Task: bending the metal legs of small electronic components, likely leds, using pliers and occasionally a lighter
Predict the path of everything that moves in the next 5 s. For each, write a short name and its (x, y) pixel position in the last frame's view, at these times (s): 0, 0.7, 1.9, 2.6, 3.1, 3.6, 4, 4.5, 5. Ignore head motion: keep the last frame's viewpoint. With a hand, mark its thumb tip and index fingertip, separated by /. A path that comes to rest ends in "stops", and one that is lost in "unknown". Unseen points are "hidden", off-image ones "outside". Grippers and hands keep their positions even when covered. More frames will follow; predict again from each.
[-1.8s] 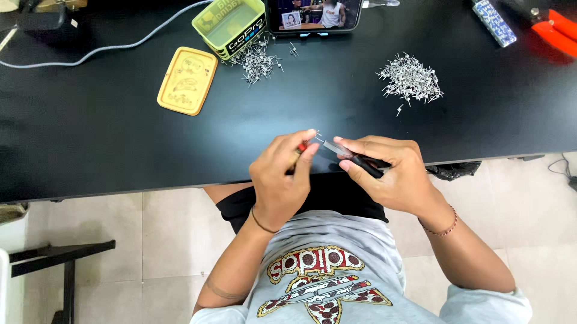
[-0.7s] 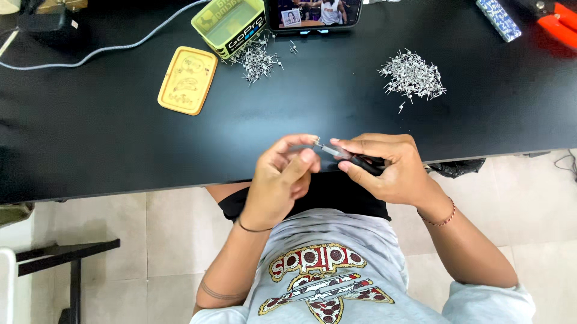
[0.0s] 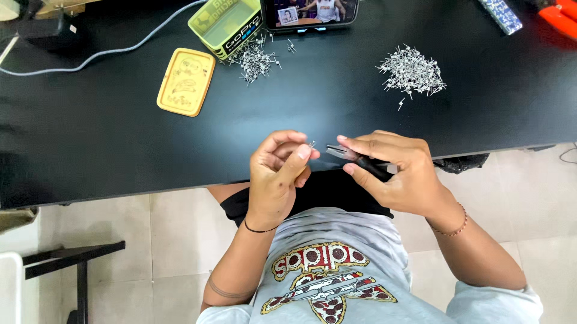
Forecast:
black-handled flat-nose pliers: (358, 159) (349, 161) (355, 225) (406, 149) (413, 101) (396, 125) (383, 142) (369, 152) (355, 158)
wooden-handled awl with red collar: hidden hidden (296, 225) (248, 131) (288, 156) (311, 163) (316, 172) (298, 159) (279, 164)
small metal-legged component: (312, 145) (315, 148) (311, 231) hidden hidden hidden hidden hidden hidden
small metal-legged component: (401, 103) (401, 103) (401, 103) (401, 103) (382, 118) (362, 134) (345, 148) (324, 139) (303, 141)
left hand: (306, 147)/(305, 137) (306, 152)/(316, 148) (309, 229)/(312, 222) (255, 116)/(214, 82) (309, 145)/(309, 132) (330, 156)/(337, 137) (339, 165)/(342, 151) (321, 149)/(324, 134) (302, 152)/(304, 137)
right hand: (346, 164)/(338, 146) (339, 164)/(333, 147) (347, 232)/(342, 205) (391, 146)/(389, 134) (395, 104)/(410, 105) (355, 129)/(366, 124) (339, 156)/(351, 149) (345, 158)/(353, 133) (340, 159)/(335, 143)

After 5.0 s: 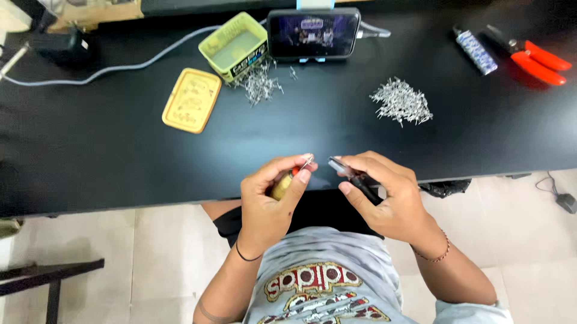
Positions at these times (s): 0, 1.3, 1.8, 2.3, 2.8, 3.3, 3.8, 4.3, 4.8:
black-handled flat-nose pliers: (355, 180) hidden hidden hidden (348, 179) (346, 183) (342, 173) stops
wooden-handled awl with red collar: (285, 183) hidden hidden hidden (281, 178) (283, 182) (292, 162) (293, 161) (292, 170)
small metal-legged component: (309, 162) hidden hidden hidden (304, 153) (309, 160) (307, 147) stops
left hand: (307, 172)/(309, 158) (270, 183)/(269, 178) (296, 160)/(297, 152) (290, 171)/(291, 160) (304, 170)/(303, 155) (308, 175)/(308, 160) (303, 153)/(304, 142) (301, 153)/(304, 143) (305, 159)/(307, 148)

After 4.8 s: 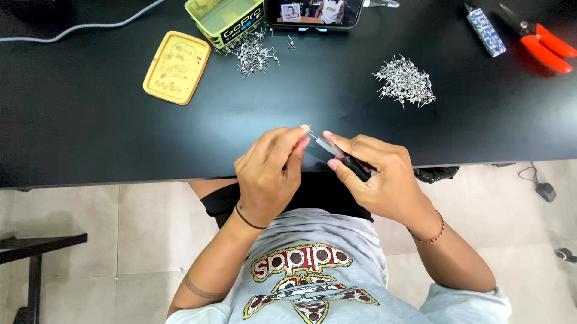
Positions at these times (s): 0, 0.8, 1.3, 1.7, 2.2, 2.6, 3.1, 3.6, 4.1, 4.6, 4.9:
black-handled flat-nose pliers: (345, 157) (343, 158) (345, 158) (349, 158) (342, 157) (341, 159) (339, 162) (356, 215) (345, 232) (346, 224) (346, 225)
wooden-handled awl with red collar: (290, 151) (287, 165) (281, 155) (280, 151) (279, 154) (278, 157) (277, 160) (284, 209) (286, 225) stops
small metal-legged component: (311, 131) (310, 138) (312, 138) (306, 135) (305, 137) (307, 140) (306, 142) (298, 215) (303, 235) (303, 229) (302, 229)
left hand: (305, 139)/(308, 128) (297, 142)/(307, 136) (308, 138)/(307, 133) (302, 138)/(298, 132) (301, 143)/(301, 135) (303, 145)/(305, 137) (302, 144)/(299, 150) (299, 213)/(305, 207) (302, 232)/(306, 224) (302, 229)/(307, 221) (302, 227)/(307, 220)
right hand: (332, 161)/(326, 141) (329, 158)/(322, 139) (331, 161)/(322, 140) (334, 161)/(327, 139) (326, 159)/(322, 139) (327, 160)/(321, 139) (324, 163)/(318, 144) (343, 217)/(339, 190) (340, 229)/(331, 206) (341, 223)/(331, 199) (341, 227)/(330, 200)

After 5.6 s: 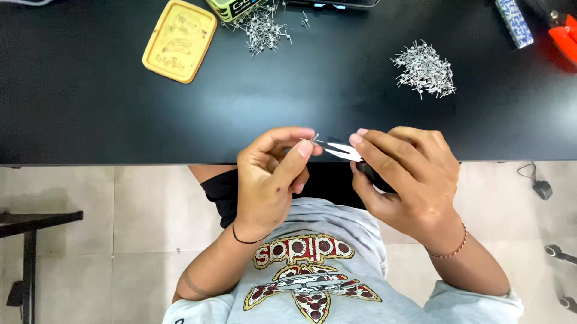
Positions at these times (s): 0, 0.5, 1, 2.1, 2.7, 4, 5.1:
black-handled flat-nose pliers: (362, 161) (354, 154) (396, 155) (373, 235) (442, 128) (422, 152) (367, 155)
wooden-handled awl with red collar: (292, 179) (286, 159) (306, 148) (309, 229) (257, 105) (331, 158) hidden
small metal-legged component: (316, 139) (318, 136) (316, 127) (324, 240) hidden hidden hidden
small metal-legged component: hidden hidden hidden hidden hidden (374, 140) (330, 130)
left hand: (303, 144)/(311, 138) (310, 143)/(315, 137) (302, 142)/(309, 129) (327, 240)/(323, 220) (273, 95)/(253, 48) (367, 154)/(369, 133) (322, 132)/(330, 139)
right hand: (359, 152)/(354, 141) (358, 145)/(348, 139) (394, 137)/(389, 129) (366, 239)/(359, 218) (430, 135)/(432, 121) (373, 143)/(380, 141) (351, 156)/(350, 136)

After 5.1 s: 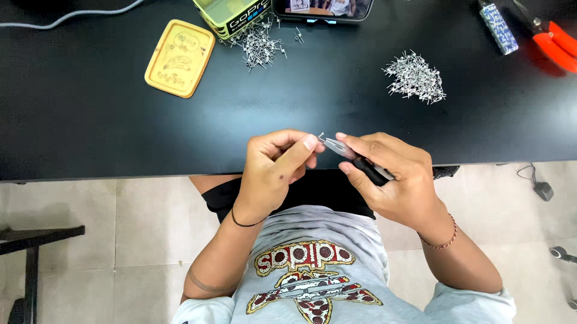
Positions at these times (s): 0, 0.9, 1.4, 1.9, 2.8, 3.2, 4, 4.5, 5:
black-handled flat-nose pliers: (357, 159) (359, 159) (358, 158) (358, 153) (363, 155) (365, 156) (367, 155) (384, 154) (363, 149)
wooden-handled awl with red collar: hidden (279, 158) (290, 154) (293, 145) (310, 143) (299, 151) (299, 153) (309, 156) (309, 157)
small metal-legged component: (321, 137) (315, 130) (321, 132) (320, 122) (328, 127) (329, 131) (331, 132) (321, 123) (321, 125)
left hand: (314, 139)/(321, 146) (310, 140)/(317, 127) (321, 144)/(322, 130) (314, 128)/(314, 118) (324, 134)/(325, 123) (331, 143)/(324, 122) (329, 140)/(327, 125) (317, 130)/(319, 121) (314, 130)/(315, 123)
right hand: (342, 161)/(340, 142) (344, 159)/(343, 138) (342, 155)/(341, 136) (345, 156)/(343, 138) (351, 157)/(349, 140) (351, 155)/(350, 140) (351, 155)/(350, 139) (369, 156)/(365, 137) (360, 144)/(355, 130)

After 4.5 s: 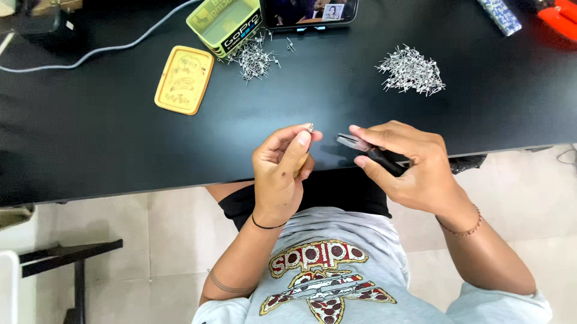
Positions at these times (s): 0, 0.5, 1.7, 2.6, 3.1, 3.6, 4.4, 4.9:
black-handled flat-nose pliers: (371, 152) (348, 148) (347, 148) (359, 222) (377, 223) (390, 209) (403, 103) (389, 104)
wooden-handled awl with red collar: (302, 160) (302, 161) hidden (296, 222) (298, 228) (291, 217) (269, 133) (280, 142)
small metal-legged component: (310, 127) (309, 130) (311, 136) (311, 234) (312, 240) (305, 231) hidden hidden
left hand: (307, 135)/(309, 126) (304, 135)/(306, 128) (306, 143)/(309, 137) (313, 232)/(306, 225) (315, 241)/(307, 228) (309, 228)/(304, 217) (286, 120)/(279, 95) (298, 131)/(298, 114)
right hand: (358, 155)/(351, 137) (347, 145)/(337, 131) (350, 143)/(338, 135) (353, 230)/(344, 211) (365, 231)/(362, 212) (375, 208)/(378, 191) (399, 105)/(393, 99) (379, 110)/(384, 104)

